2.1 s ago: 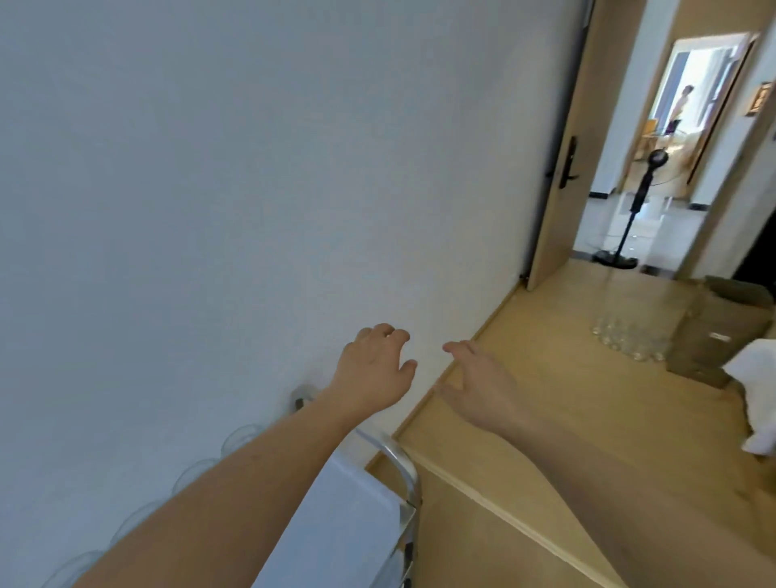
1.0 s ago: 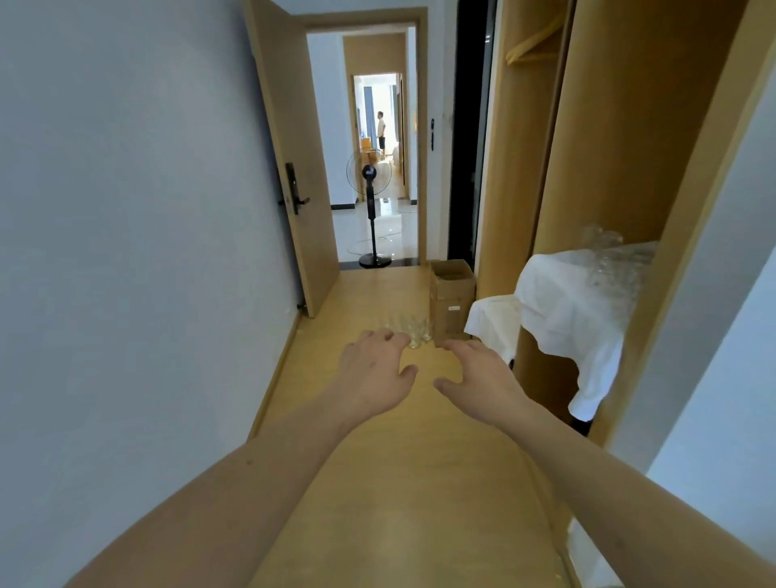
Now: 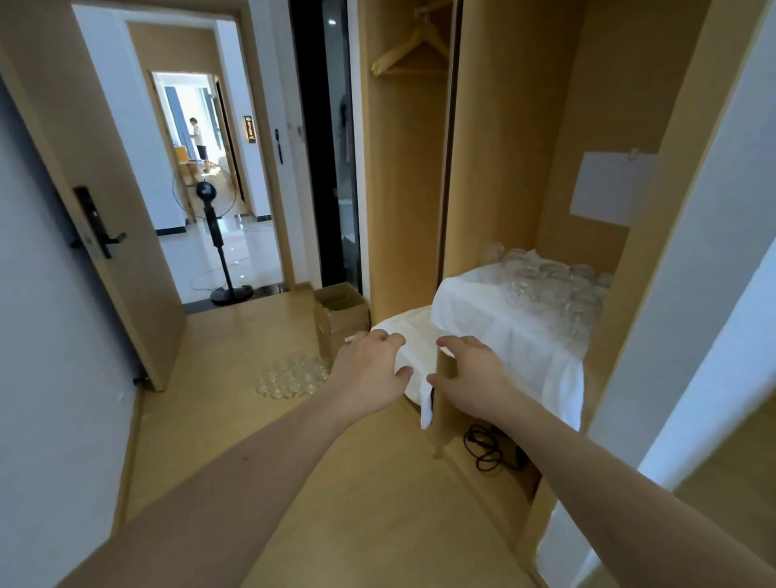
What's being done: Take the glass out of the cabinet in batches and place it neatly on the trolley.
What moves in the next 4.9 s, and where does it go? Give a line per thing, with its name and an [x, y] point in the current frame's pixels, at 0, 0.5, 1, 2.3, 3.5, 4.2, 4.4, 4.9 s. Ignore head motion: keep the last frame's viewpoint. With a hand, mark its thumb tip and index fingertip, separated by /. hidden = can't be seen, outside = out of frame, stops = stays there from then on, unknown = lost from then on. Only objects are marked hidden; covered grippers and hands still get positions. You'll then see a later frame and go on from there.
clear glass mug with handle: [553, 278] [553, 278] [553, 278] [553, 278] [556, 275] [562, 251] [561, 214] [549, 191]
tall clear glass tumbler: [581, 279] [581, 279] [581, 279] [581, 279] [580, 275] [591, 249] [603, 219] [599, 206]
left hand: [411, 364]/[400, 336] [407, 334]/[403, 312] [444, 271]/[442, 255] [502, 251]/[510, 243] [559, 273]/[565, 267] [564, 253]/[570, 239] [568, 208]/[558, 201] [546, 184]/[553, 190]
right hand: [430, 369]/[439, 336] [423, 347]/[434, 320] [449, 287]/[460, 268] [506, 264]/[526, 257] [558, 277]/[576, 267] [572, 247]/[597, 238] [592, 208]/[622, 212] [579, 197]/[604, 211]

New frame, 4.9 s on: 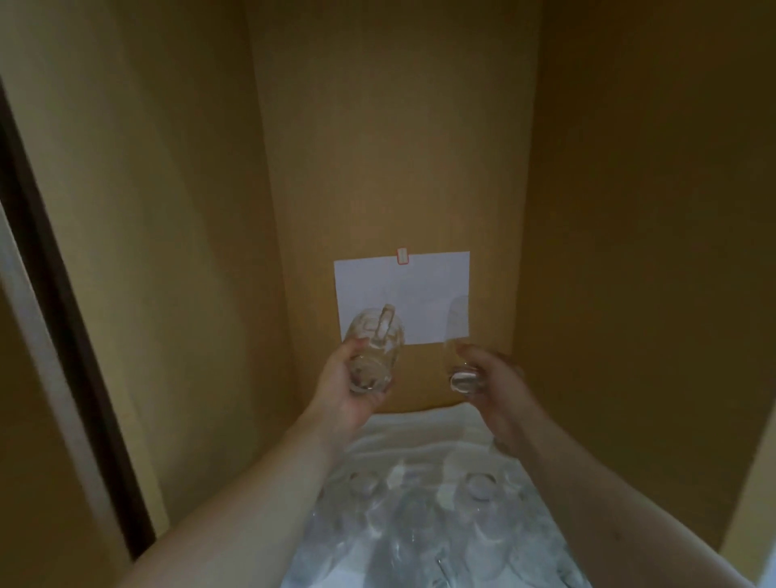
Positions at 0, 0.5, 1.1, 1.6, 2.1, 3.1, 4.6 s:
clear glass mug with handle: [373, 349] [383, 363] [527, 473] outside hidden hidden hidden
tall clear glass tumbler: [463, 348] [487, 377] [679, 495] outside hidden hidden hidden
left hand: [376, 342]/[378, 344] [391, 359]/[400, 363] [573, 516]/[554, 443] outside unknown
right hand: [454, 350]/[469, 353] [469, 382]/[482, 393] [627, 515]/[671, 475] outside unknown

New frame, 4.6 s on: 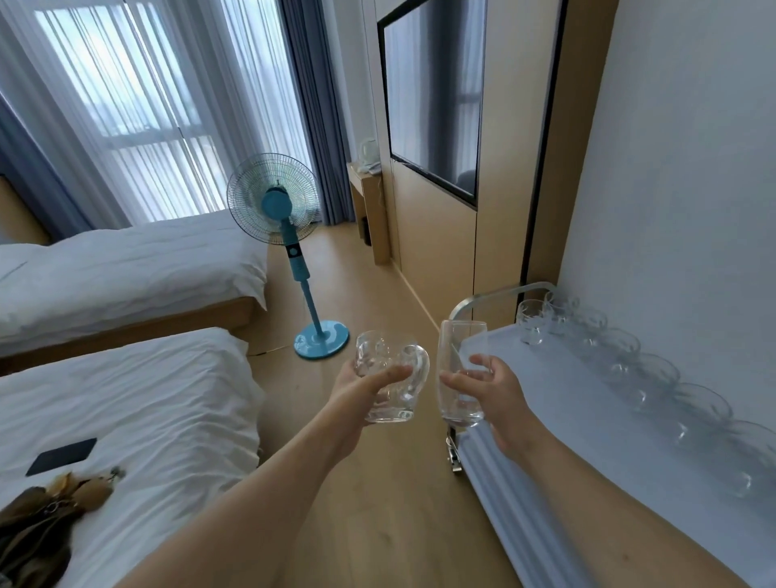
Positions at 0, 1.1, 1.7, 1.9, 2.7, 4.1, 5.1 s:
clear glass mug with handle: [388, 377] [495, 337] [535, 356] [549, 363] [565, 351] stops
tall clear glass tumbler: [462, 371] [541, 338] [577, 339] [592, 345] [600, 331] [501, 343] [469, 453]
left hand: [415, 371]/[391, 356] [505, 305]/[491, 310] [532, 348]/[542, 314] [543, 356]/[562, 321] [556, 346]/[575, 318] [497, 353]/[511, 342] [464, 450]/[479, 433]
right hand: [442, 376]/[466, 357] [527, 335]/[557, 343] [557, 336]/[591, 352] [575, 345]/[606, 356] [581, 332]/[611, 347] [490, 353]/[520, 371] [462, 452]/[493, 470]

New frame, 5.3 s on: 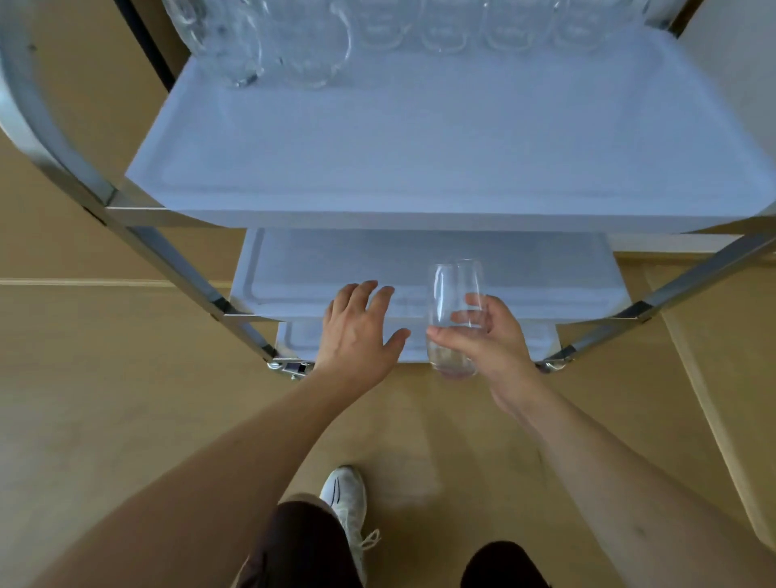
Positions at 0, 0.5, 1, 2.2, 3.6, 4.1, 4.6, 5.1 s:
tall clear glass tumbler: [456, 318] [446, 288] [479, 262] [498, 162] [479, 174] hidden hidden hidden
left hand: [403, 331]/[383, 293] [405, 294]/[391, 267] [432, 274]/[422, 250] [463, 245]/[451, 236] [464, 245]/[450, 240] [473, 299]/[462, 286] [732, 316]/[676, 241] unknown
right hand: [427, 329]/[460, 295] [422, 294]/[451, 266] [452, 268]/[487, 242] [471, 177]/[512, 154] [488, 230]/[518, 207] [498, 304]/[523, 284] [756, 323]/outside unknown

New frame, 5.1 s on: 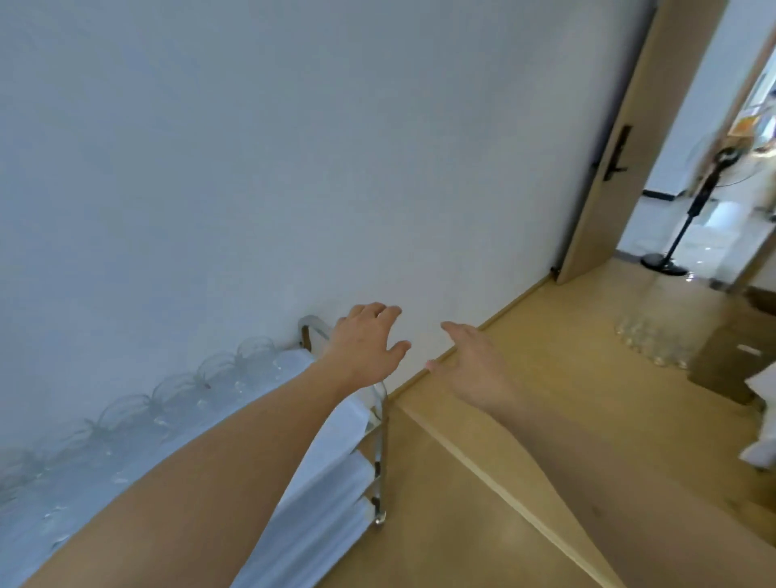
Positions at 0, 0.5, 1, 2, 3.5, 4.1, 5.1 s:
left hand: [407, 337]/[396, 305] [580, 279]/[579, 240] [733, 249]/[731, 214] [762, 213]/[768, 193] outside outside outside
right hand: [426, 359]/[446, 322] [591, 296]/[627, 256] [746, 263]/outside [762, 224]/outside outside outside outside

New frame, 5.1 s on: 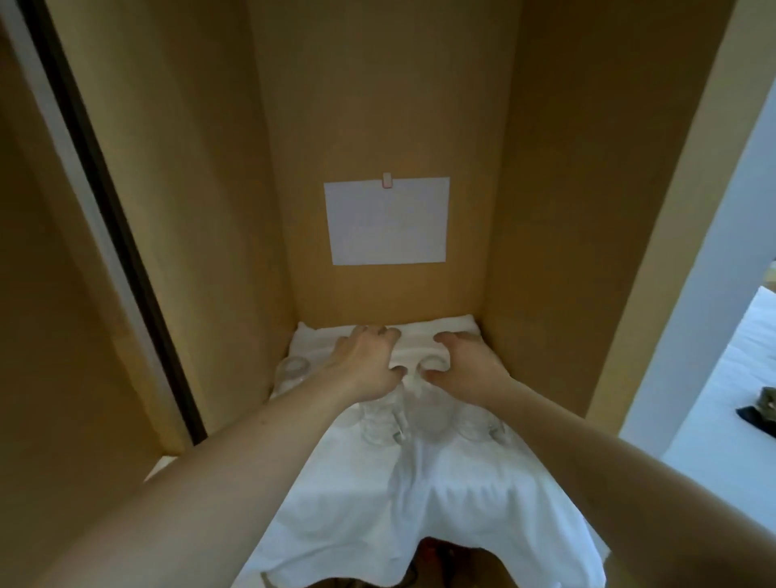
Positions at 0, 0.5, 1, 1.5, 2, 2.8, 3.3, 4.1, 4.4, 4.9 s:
tall clear glass tumbler: [467, 349] [467, 349] [451, 338] [380, 314] [365, 324] [434, 247] [484, 239] [724, 399] outside hidden
tall clear glass tumbler: [291, 375] [291, 375] [291, 375] [291, 355] [291, 368] [369, 242] [412, 237] [565, 344] outside hidden
left hand: [405, 366]/[395, 330] [435, 340]/[426, 314] [402, 335]/[393, 314] [316, 345]/[319, 321] [291, 386]/[303, 353] [375, 268]/[348, 248] [427, 266]/[400, 234] [608, 340]/[569, 308] outside unknown
right hand: [420, 369]/[437, 335] [447, 342]/[463, 320] [435, 354]/[443, 323] [363, 330]/[375, 297] [348, 339]/[364, 300] [419, 268]/[461, 244] [456, 271]/[510, 242] [630, 383]/outside outside unknown

